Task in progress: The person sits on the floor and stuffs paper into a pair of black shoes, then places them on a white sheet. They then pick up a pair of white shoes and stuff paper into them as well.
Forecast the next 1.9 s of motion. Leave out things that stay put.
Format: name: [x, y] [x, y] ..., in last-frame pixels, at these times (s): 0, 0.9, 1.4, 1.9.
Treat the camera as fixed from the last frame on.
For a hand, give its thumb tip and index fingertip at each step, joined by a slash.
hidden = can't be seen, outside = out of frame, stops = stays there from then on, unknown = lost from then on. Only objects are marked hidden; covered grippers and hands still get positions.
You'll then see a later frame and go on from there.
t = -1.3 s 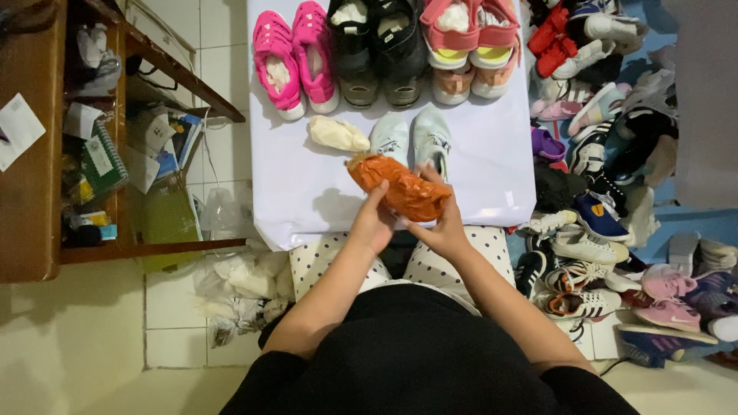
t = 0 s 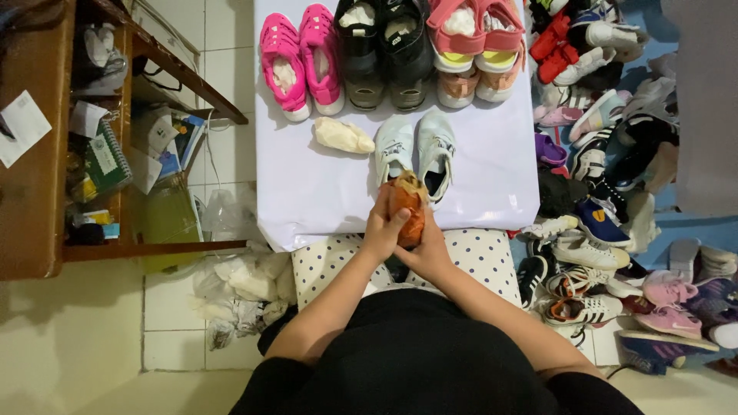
orange plastic-wrapped stuffing bundle: [407, 210] [419, 219] [426, 209] [413, 213]
left hand: [417, 208]/[401, 182] [428, 234]/[407, 201] [418, 225]/[403, 189] [412, 225]/[414, 208]
right hand: [387, 241]/[411, 198] [398, 241]/[414, 220] [402, 238]/[419, 209] [400, 255]/[405, 216]

